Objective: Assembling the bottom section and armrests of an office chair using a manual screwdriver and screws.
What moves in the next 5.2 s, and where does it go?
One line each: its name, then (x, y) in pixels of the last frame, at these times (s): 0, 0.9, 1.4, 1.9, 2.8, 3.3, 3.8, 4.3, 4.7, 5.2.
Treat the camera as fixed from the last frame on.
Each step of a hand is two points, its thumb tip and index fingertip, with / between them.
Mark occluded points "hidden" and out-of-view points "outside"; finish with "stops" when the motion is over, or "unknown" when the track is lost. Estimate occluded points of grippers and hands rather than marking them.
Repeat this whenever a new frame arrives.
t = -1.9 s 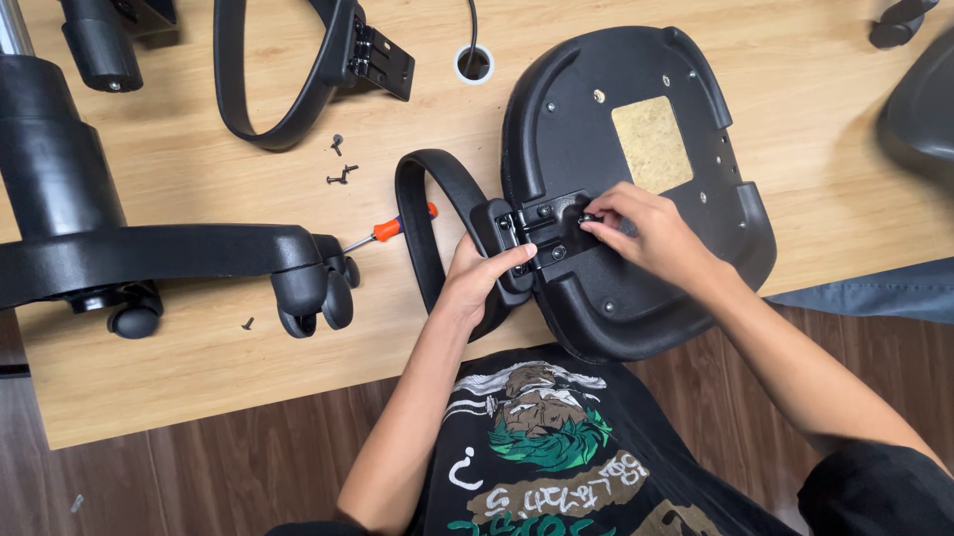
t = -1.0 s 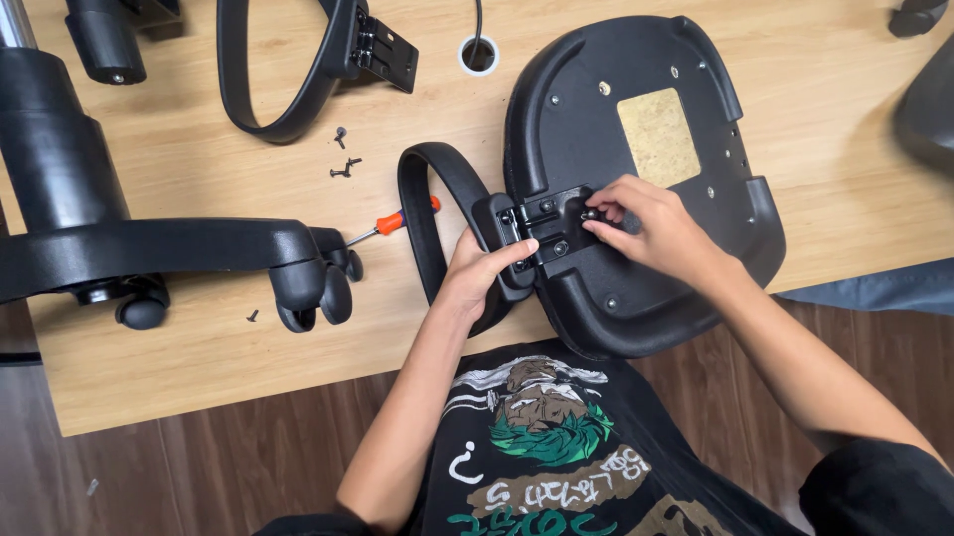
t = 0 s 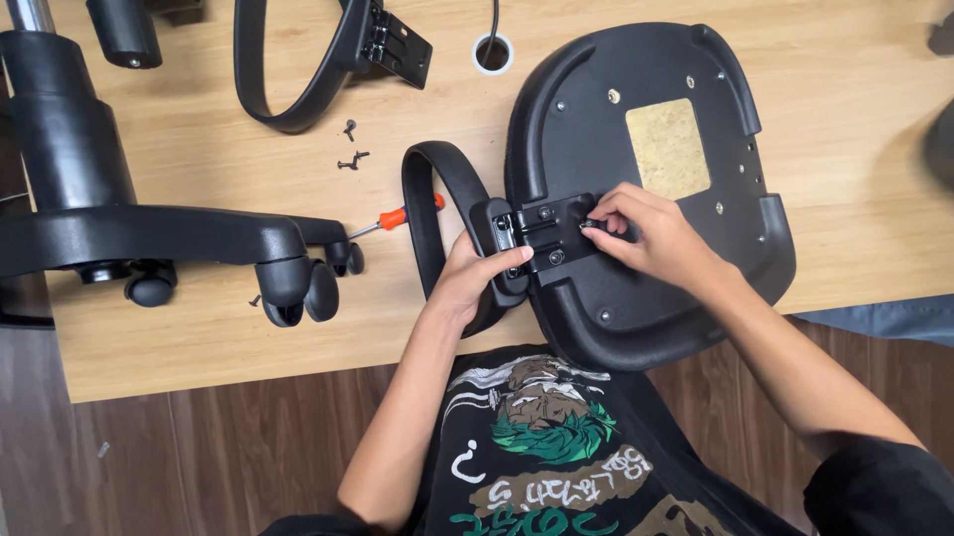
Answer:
right hand: (590, 235)/(596, 218) (587, 225)/(602, 217) (590, 225)/(613, 221) (585, 220)/(616, 225) (584, 214)/(614, 223) (589, 222)/(615, 221) (598, 229)/(607, 214) (578, 256)/(590, 233) (565, 268)/(577, 247) (567, 275)/(558, 251)

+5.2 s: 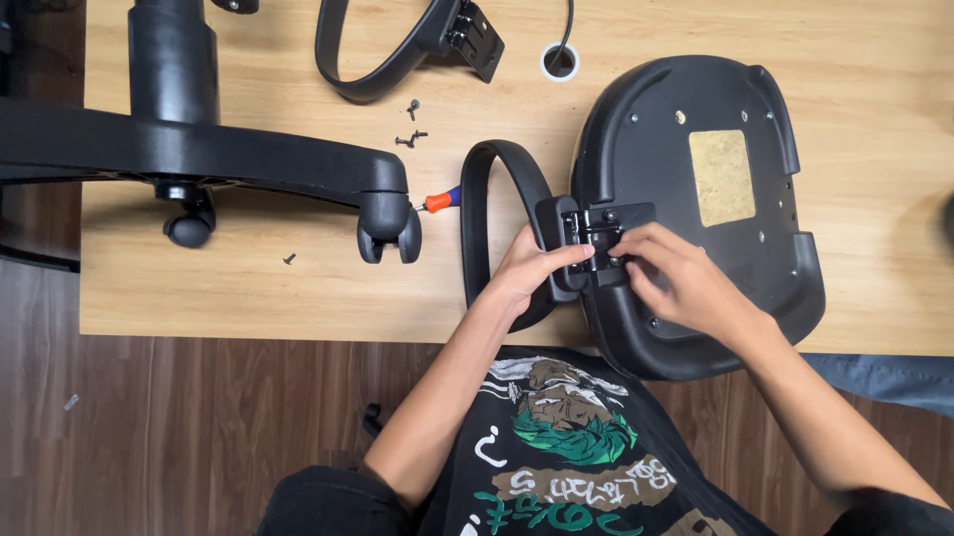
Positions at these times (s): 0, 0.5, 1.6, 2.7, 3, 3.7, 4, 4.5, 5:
black loop armrest with hinge bracket: (520, 225) (520, 225) (519, 223) (520, 214) (521, 219) (539, 215) (539, 218) (535, 219) (531, 227)
black screw with washer: (413, 109) (413, 109) (413, 109) (425, 112) (485, 96) (686, 247) (679, 249) (672, 179) hidden
right hand: (622, 272)/(617, 248) (626, 279)/(616, 262) (561, 206)/(565, 189) (436, 103)/(428, 101) (498, 98)/(486, 93) (690, 248)/(684, 240) (682, 254)/(674, 246) (675, 190)/(661, 160) (455, 134)/(449, 137)

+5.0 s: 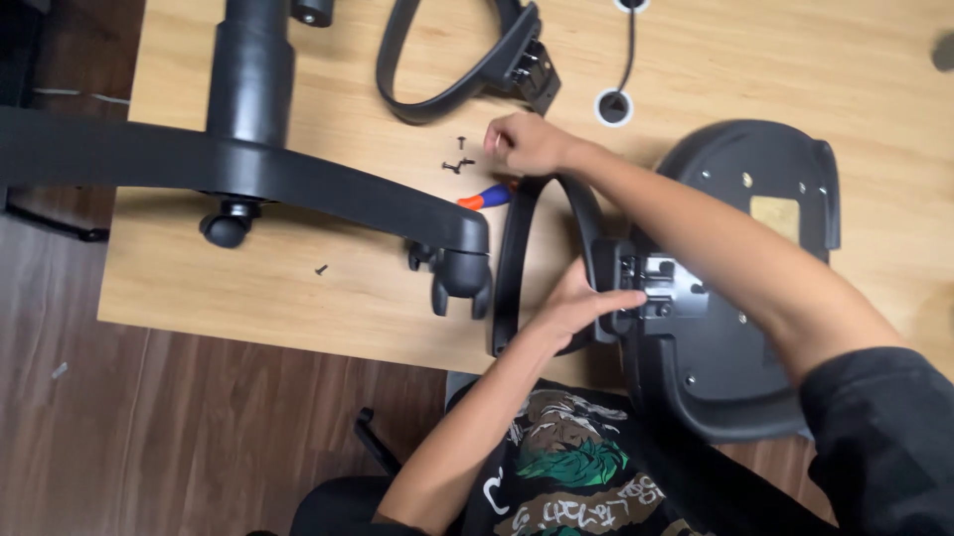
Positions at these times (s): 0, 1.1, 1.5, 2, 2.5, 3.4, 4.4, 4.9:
black loop armrest with hinge bracket: (568, 256) (568, 245) (566, 245) (563, 249) (557, 243) (554, 241) (557, 239) (561, 244)
black screw with washer: hidden (496, 135) (564, 127) hidden hidden hidden (473, 139) (473, 139)
left hand: (640, 299)/(631, 259) (640, 292)/(632, 254) (641, 285)/(632, 252) (634, 287)/(624, 244) (630, 287)/(620, 244) (631, 291)/(620, 246) (627, 277)/(620, 243) (633, 274)/(627, 245)
right hand: (498, 152)/(492, 154) (505, 144)/(501, 134) (554, 138)/(552, 134) (472, 177)/(464, 166) (465, 170)/(460, 167) (485, 155)/(480, 148) (510, 118)/(499, 111) (641, 185)/(630, 171)

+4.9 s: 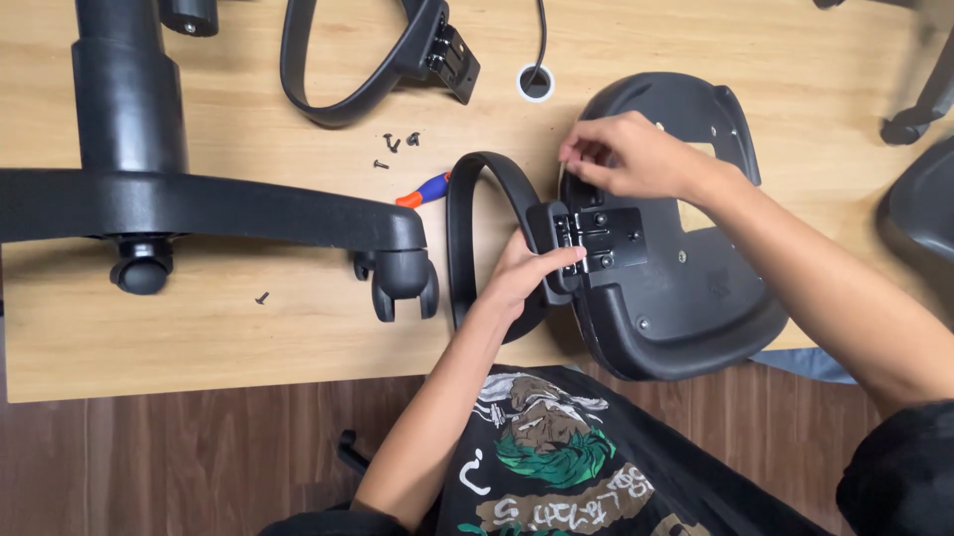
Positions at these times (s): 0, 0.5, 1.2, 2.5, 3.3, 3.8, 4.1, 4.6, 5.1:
orange and blue screwdriver: (410, 199) (435, 170) (481, 117) (615, 275) (647, 241) (673, 225) (633, 253) stops
black loop armrest with hinge bracket: (508, 234) (488, 246) (491, 252) (500, 249) stops
small black screw: hidden hidden hidden hidden (624, 254) (645, 241) (605, 272) (603, 275) (607, 281)
left hand: (581, 253)/(572, 225) (573, 262)/(560, 233) (568, 266)/(563, 243) (574, 264)/(567, 244) (574, 265)/(563, 245) (572, 265)/(561, 242) (572, 264)/(563, 241) (573, 269)/(565, 246) (575, 274)/(567, 247)
right hand: (574, 164)/(563, 152) (430, 200)/(419, 180) (503, 139)/(506, 112) (610, 289)/(611, 263) (620, 268)/(623, 250) (641, 249)/(642, 240) (614, 276)/(610, 272) stops

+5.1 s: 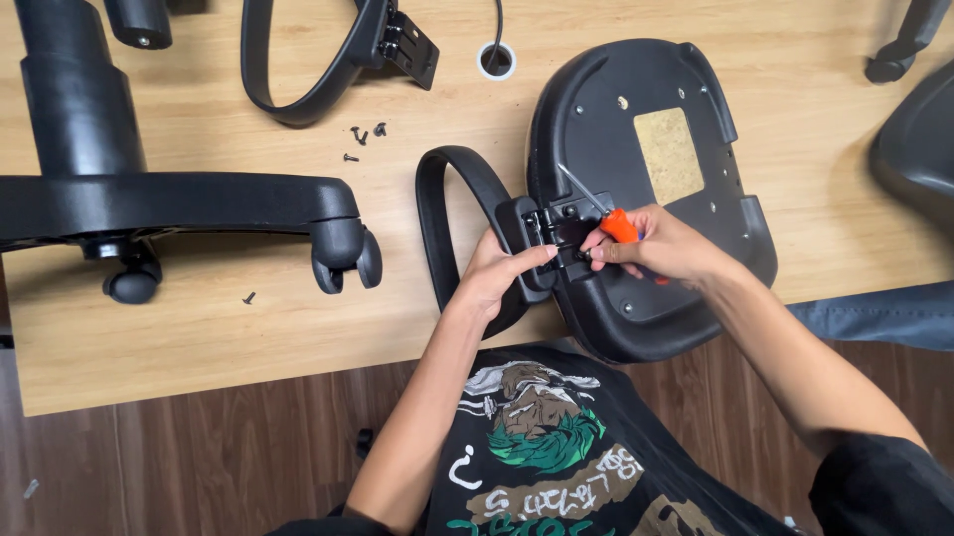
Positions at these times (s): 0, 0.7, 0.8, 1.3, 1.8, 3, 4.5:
orange and blue screwdriver: (617, 225) (613, 240) (610, 245) (600, 257) (599, 255) (637, 219) (628, 225)
right hand: (596, 250)/(590, 249) (589, 258)/(590, 246) (588, 260)/(594, 249) (587, 271)/(588, 250) (579, 268)/(594, 247) (618, 232)/(625, 210) (614, 241)/(628, 222)

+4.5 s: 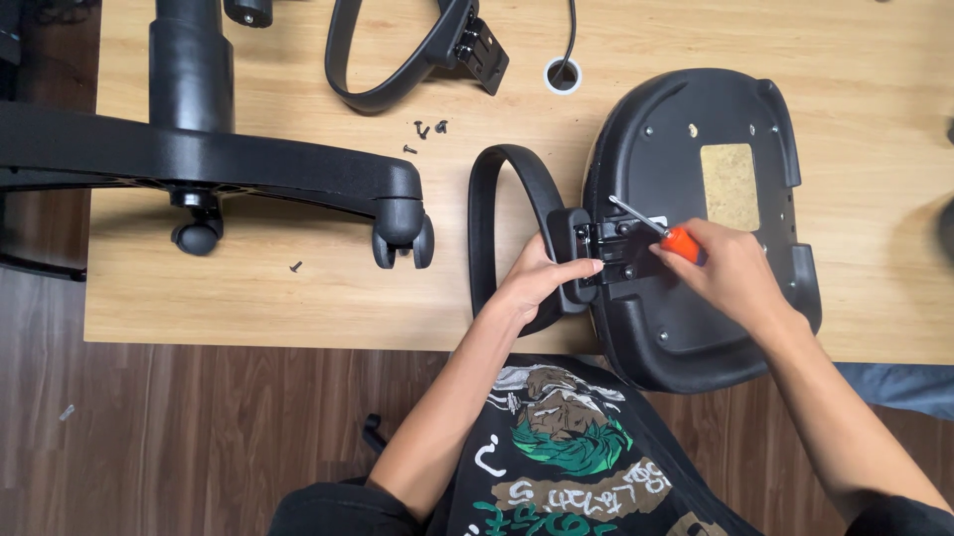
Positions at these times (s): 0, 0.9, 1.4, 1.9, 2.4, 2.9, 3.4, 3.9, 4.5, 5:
orange and blue screwdriver: (678, 241) (670, 250) (669, 240) (562, 101) (462, 115) (456, 117) (584, 123) (630, 215) (637, 224) (638, 220)
right hand: (662, 255)/(678, 238) (663, 261)/(660, 237) (667, 259)/(668, 237) (551, 136)/(548, 114) (474, 127)/(469, 116) (470, 126)/(462, 119) (568, 151)/(582, 137) (621, 232)/(632, 215) (622, 240)/(626, 215) (617, 235)/(634, 217)

